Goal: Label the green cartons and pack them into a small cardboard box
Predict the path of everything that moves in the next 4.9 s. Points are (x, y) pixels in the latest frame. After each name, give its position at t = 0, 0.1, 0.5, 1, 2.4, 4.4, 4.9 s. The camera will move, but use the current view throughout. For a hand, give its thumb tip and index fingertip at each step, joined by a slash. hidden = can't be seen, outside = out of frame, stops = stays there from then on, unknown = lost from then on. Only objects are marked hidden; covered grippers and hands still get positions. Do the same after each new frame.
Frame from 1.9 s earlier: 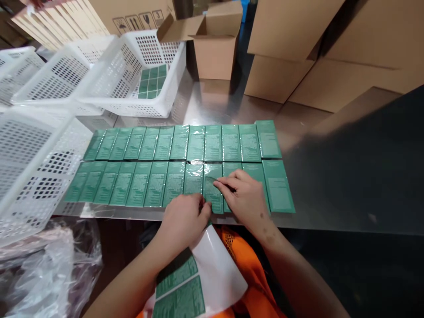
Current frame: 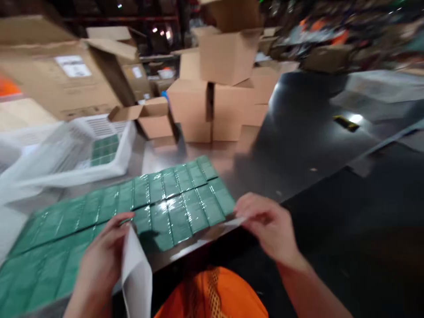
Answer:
white backing sheet with green labels: hidden hidden (179, 314) (186, 310) (170, 238) (231, 251) (277, 244)
green label: (222, 229) (216, 209) (193, 210) (190, 210) hidden hidden hidden
right hand: (238, 224)/(238, 225) (228, 196)/(231, 196) (193, 197)/(197, 195) (190, 197)/(193, 200) (191, 211)/(196, 205) (236, 248)/(233, 245) (300, 289)/(277, 247)

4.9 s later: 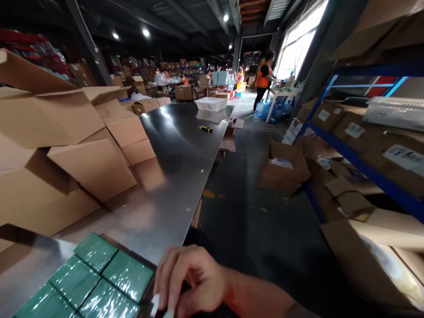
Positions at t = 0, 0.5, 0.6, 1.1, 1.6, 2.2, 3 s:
white backing sheet with green labels: (159, 308) outside outside outside outside outside outside
green label: hidden (110, 287) (100, 290) (102, 310) (112, 308) (114, 306) outside
right hand: outside/(171, 300) (100, 277)/(112, 262) (88, 280)/(101, 266) (85, 298)/(96, 289) (103, 291)/(106, 291) (92, 308)/(100, 273) outside

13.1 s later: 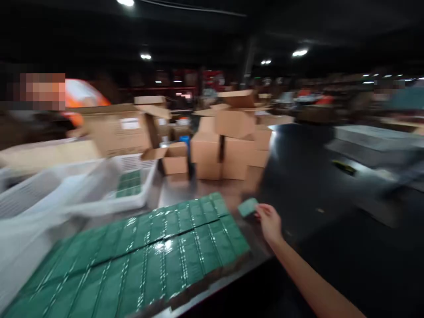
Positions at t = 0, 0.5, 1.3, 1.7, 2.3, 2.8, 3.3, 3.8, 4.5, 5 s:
green label: (248, 208) (235, 198) (226, 200) (223, 202) (222, 204) (222, 205) (221, 205) (221, 204) hidden hidden
rows of green cartons: (166, 243) (166, 243) (166, 243) (166, 243) (166, 243) (166, 243) (166, 243) (166, 243) (185, 234) (175, 240)
green carton: hidden hidden hidden hidden hidden hidden hidden hidden (22, 316) (37, 315)
green carton: hidden hidden (73, 246) (73, 246) (73, 246) (73, 246) (73, 246) (73, 246) (55, 251) (63, 252)
green carton: hidden hidden (86, 243) (86, 243) (86, 243) (86, 243) (86, 243) (86, 243) (73, 247) (79, 246)
green carton: hidden hidden hidden hidden hidden hidden hidden hidden (66, 302) (76, 301)
green carton: hidden hidden (106, 236) (106, 236) (106, 236) (106, 236) (106, 236) (106, 236) (92, 241) (99, 240)
green carton: hidden hidden hidden hidden hidden hidden hidden hidden (90, 293) (99, 294)
green carton: hidden hidden (119, 233) (119, 233) (119, 233) (119, 233) (119, 233) (119, 233) (110, 236) (117, 235)
right hand: (258, 202)/(258, 205) (239, 191)/(239, 188) (228, 191)/(227, 189) (224, 194)/(223, 192) (222, 197)/(221, 194) (221, 199)/(220, 194) (221, 200)/(220, 194) (221, 196)/(222, 192) (216, 216)/(214, 199) (215, 229)/(215, 211)

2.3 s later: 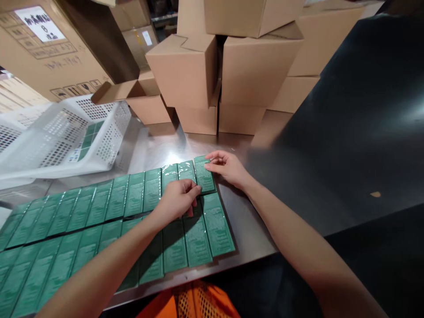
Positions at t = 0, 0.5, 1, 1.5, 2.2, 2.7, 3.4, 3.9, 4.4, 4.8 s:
rows of green cartons: (146, 219) (146, 219) (146, 219) (146, 219) (146, 216) (141, 216) (179, 212) (170, 208) stops
green carton: hidden hidden hidden hidden outside (3, 281) (72, 259) (62, 263) (0, 285) outside
green carton: (11, 226) (11, 226) (11, 226) (11, 226) outside (17, 225) (70, 210) (80, 206) (41, 220) (24, 226)
green carton: hidden hidden hidden hidden outside outside (83, 258) stops
green carton: (28, 222) (28, 222) (28, 222) (28, 222) outside (16, 227) (100, 203) stops
green carton: hidden hidden hidden hidden (3, 288) (31, 276) (113, 248) stops
green carton: (45, 217) (45, 217) (45, 217) (45, 217) (21, 226) (42, 219) (119, 198) stops
green carton: hidden hidden hidden hidden (30, 279) (55, 270) (135, 243) stops
green carton: (63, 212) (63, 212) (63, 212) (63, 212) (42, 221) (56, 216) (98, 208) stops
left hand: (200, 187)/(197, 196) (200, 189)/(198, 198) (200, 190)/(198, 196) (217, 194)/(208, 174) outside (11, 242)/(24, 230) (36, 273)/(31, 252) (71, 284)/(58, 263) (13, 315)/(24, 281) (15, 314)/(18, 285)
right hand: (204, 166)/(206, 160) (203, 169)/(206, 159) (204, 170)/(206, 159) (205, 163)/(209, 154) (194, 192)/(196, 165) (189, 212)/(195, 182) (174, 187)/(174, 167) (78, 202)/(78, 187) (74, 204)/(56, 202) (74, 202)/(52, 200)

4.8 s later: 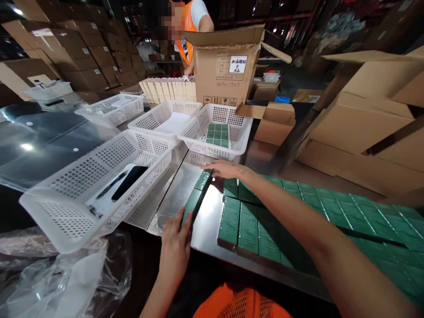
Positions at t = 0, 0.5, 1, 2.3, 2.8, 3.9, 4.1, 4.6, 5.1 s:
green carton: (229, 222) (229, 222) (195, 215) (194, 211) stops
green carton: (231, 187) (230, 185) (210, 182) (207, 177) stops
green carton: (248, 228) (248, 228) (248, 228) (222, 222) (206, 216) stops
green carton: (247, 192) (247, 192) (247, 192) (224, 183) (216, 180) stops
green carton: (268, 236) (268, 236) (268, 236) (268, 236) (268, 236) (266, 236) (252, 234) (237, 231) (220, 222)
green carton: (262, 194) (262, 194) (262, 194) (262, 194) (262, 194) (256, 193) (246, 191) (226, 189) (223, 187)
left hand: (184, 230)/(190, 213) (228, 243)/(220, 224) (196, 243)/(200, 231) (217, 253)/(231, 244) (200, 238)/(203, 221) (256, 258)/(270, 252) (242, 269)/(255, 252) (243, 262)/(243, 241) (222, 264)/(228, 251)
right hand: (213, 176)/(201, 167) (227, 186)/(224, 171) (218, 187)/(214, 167) (233, 188)/(229, 168) (218, 191)/(214, 161) (257, 198)/(249, 178) (247, 195)/(239, 175) (231, 195)/(229, 173) (229, 191)/(222, 174)

